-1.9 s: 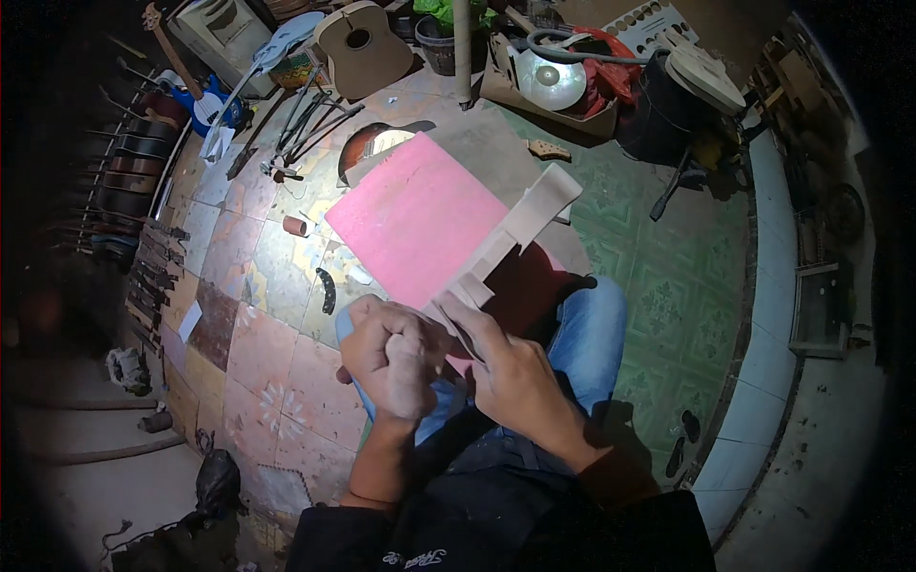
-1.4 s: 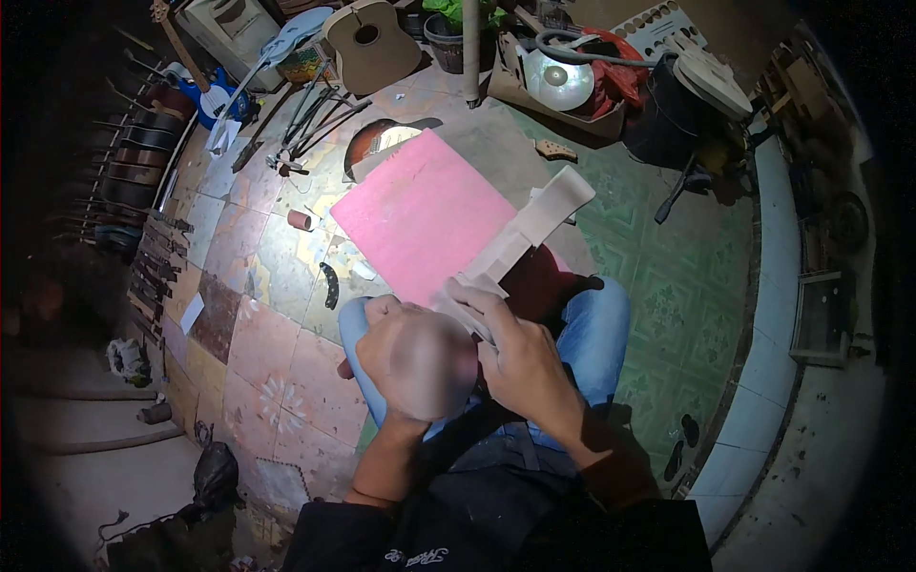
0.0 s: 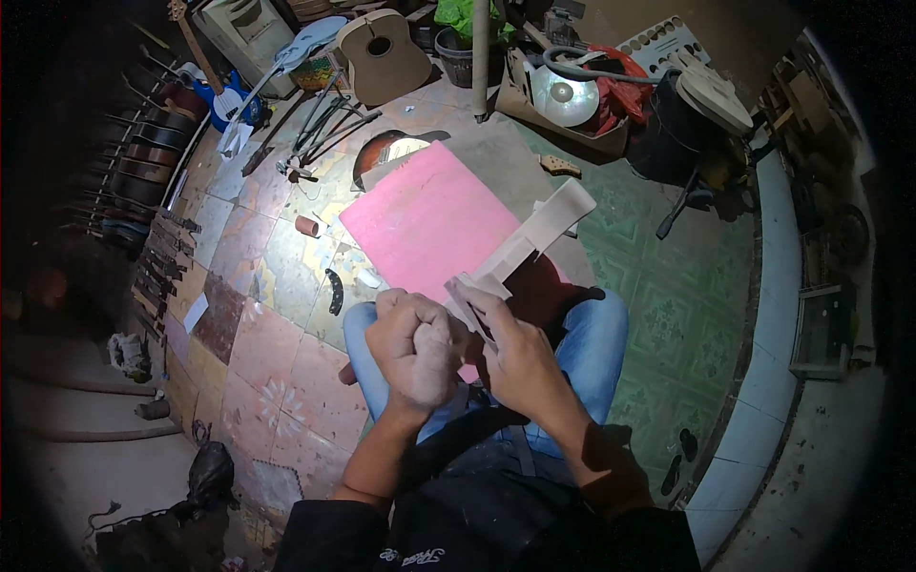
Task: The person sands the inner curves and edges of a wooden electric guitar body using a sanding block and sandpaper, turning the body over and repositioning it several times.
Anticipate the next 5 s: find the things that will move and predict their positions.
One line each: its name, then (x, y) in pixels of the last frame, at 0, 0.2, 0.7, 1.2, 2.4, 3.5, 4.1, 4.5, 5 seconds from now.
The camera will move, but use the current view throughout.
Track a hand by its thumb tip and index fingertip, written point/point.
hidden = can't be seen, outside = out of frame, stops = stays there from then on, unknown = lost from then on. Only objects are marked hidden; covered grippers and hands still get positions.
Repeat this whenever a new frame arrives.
unfinished wooden electric guitar body: (495, 272) (495, 277) (492, 275) (472, 280) (478, 298) (492, 280) stops
folded piece of sandpaper: (469, 306) (471, 315) (474, 319) (497, 354) (584, 319) (560, 314) (555, 320) (550, 301) (550, 310)
left hand: (437, 320)/(439, 333) (437, 321)/(439, 335) (439, 324)/(438, 335) (427, 301)/(431, 310) (531, 356)/(488, 324) (543, 369)/(528, 345) (538, 375)/(528, 354) (538, 380)/(527, 358) (547, 381)/(520, 358)
right hand: (488, 345)/(472, 292) (484, 344)/(468, 291) (492, 343)/(471, 291) (521, 372)/(492, 304) (581, 320)/(586, 296) (550, 307)/(568, 312) (543, 306)/(561, 316) (542, 302)/(564, 309) (537, 310)/(557, 317)

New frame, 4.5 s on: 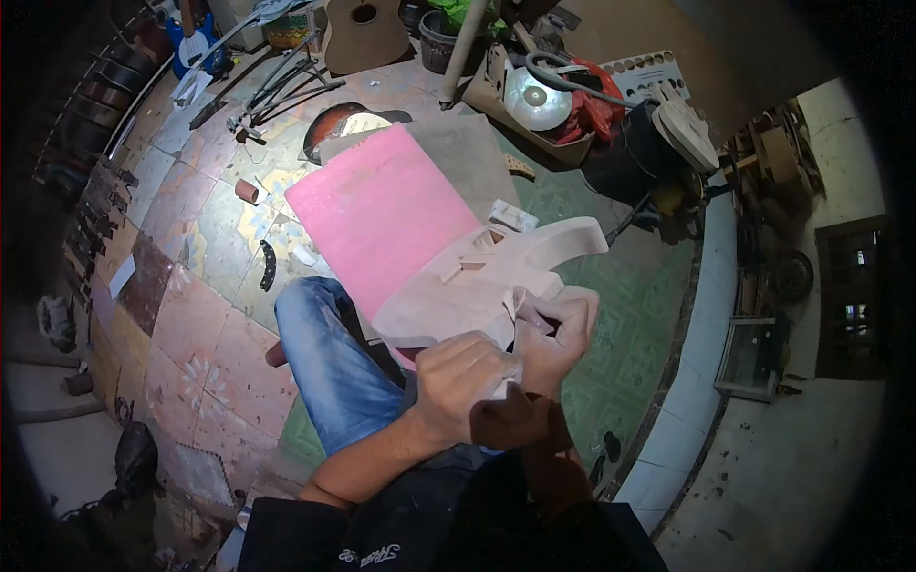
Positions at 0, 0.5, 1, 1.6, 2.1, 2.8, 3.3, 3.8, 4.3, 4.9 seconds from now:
folded piece of sandpaper: (524, 309) (523, 318) (520, 319) (522, 318) (554, 286) (555, 285) (553, 283) (554, 272) (544, 285) (518, 308)
left hand: (519, 390)/(512, 368) (527, 391)/(506, 369) (526, 383)/(501, 365) (529, 384)/(491, 365) (525, 390)/(494, 377) (523, 393)/(496, 379) (522, 390)/(494, 376) (512, 387)/(483, 375) (512, 384)/(479, 372) (506, 389)/(473, 378)
right hand: (514, 308)/(538, 319) (508, 317)/(531, 327) (508, 312)/(531, 320) (508, 308)/(531, 318) (530, 288)/(552, 298) (534, 287)/(554, 299) (534, 283)/(555, 296) (543, 265)/(559, 278) (521, 284)/(542, 293) (519, 287)/(540, 298)

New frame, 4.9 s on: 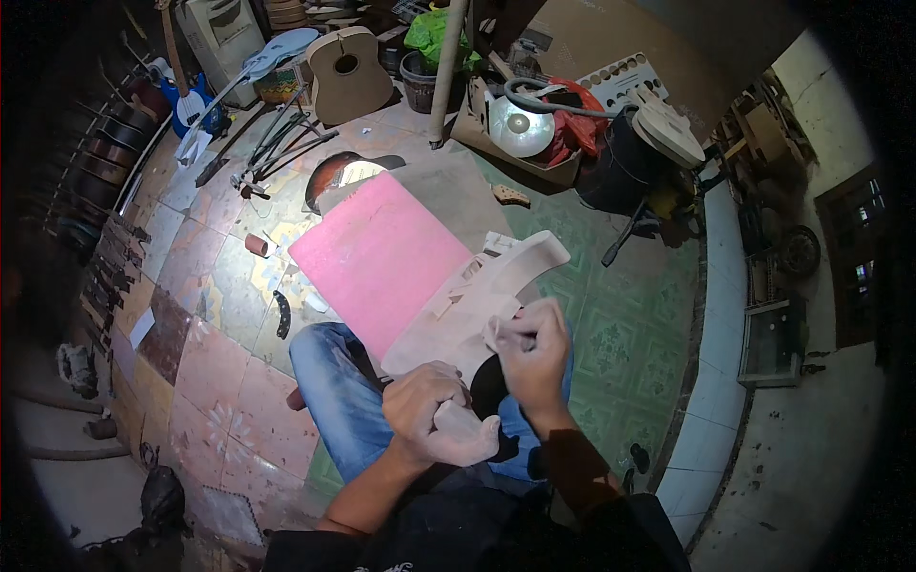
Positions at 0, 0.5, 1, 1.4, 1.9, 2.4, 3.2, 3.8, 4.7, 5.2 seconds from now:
folded piece of sandpaper: (505, 332) (508, 328) (505, 328) (510, 320) (514, 324) (515, 323) (501, 340) (523, 314) (508, 335) (498, 362)
left hand: (495, 408)/(462, 399) (496, 409)/(459, 397) (495, 408)/(456, 394) (495, 404)/(461, 398) (494, 410)/(463, 401) (495, 406)/(461, 398) (491, 409)/(456, 399) (487, 411)/(456, 404) (481, 414)/(449, 408) (467, 414)/(425, 396)
right hand: (504, 311)/(525, 319) (502, 312)/(524, 319) (496, 313)/(519, 317) (499, 314)/(522, 318) (507, 313)/(526, 322) (498, 320)/(519, 329) (501, 315)/(522, 327) (498, 318)/(522, 319) (495, 323)/(517, 330) (491, 363)/(487, 303)

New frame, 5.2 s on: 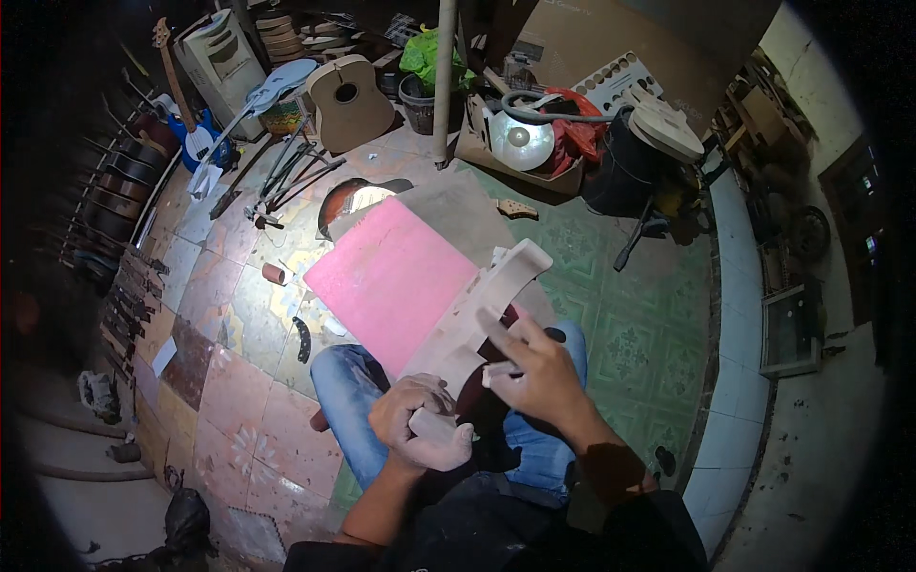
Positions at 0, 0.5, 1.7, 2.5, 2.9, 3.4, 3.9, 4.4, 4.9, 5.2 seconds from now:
folded piece of sandpaper: (501, 372) (523, 327) (493, 325) (498, 366) (500, 372) (500, 365) (502, 366) (502, 363) (503, 363) (526, 339)
left hand: (471, 421)/(432, 406) (461, 443)/(426, 426) (454, 450)/(421, 429) (485, 430)/(448, 411) (483, 415)/(448, 408) (482, 419)/(449, 413) (488, 425)/(456, 419) (471, 413)/(448, 415) (481, 425)/(453, 420) (482, 429)/(453, 424)
right hand: (496, 373)/(486, 316) (521, 322)/(512, 326) (486, 327)/(474, 341) (485, 365)/(507, 361) (485, 361)/(504, 359) (486, 352)/(506, 351) (488, 354)/(510, 354) (497, 343)/(521, 351) (492, 350)/(516, 353) (503, 339)/(527, 347)

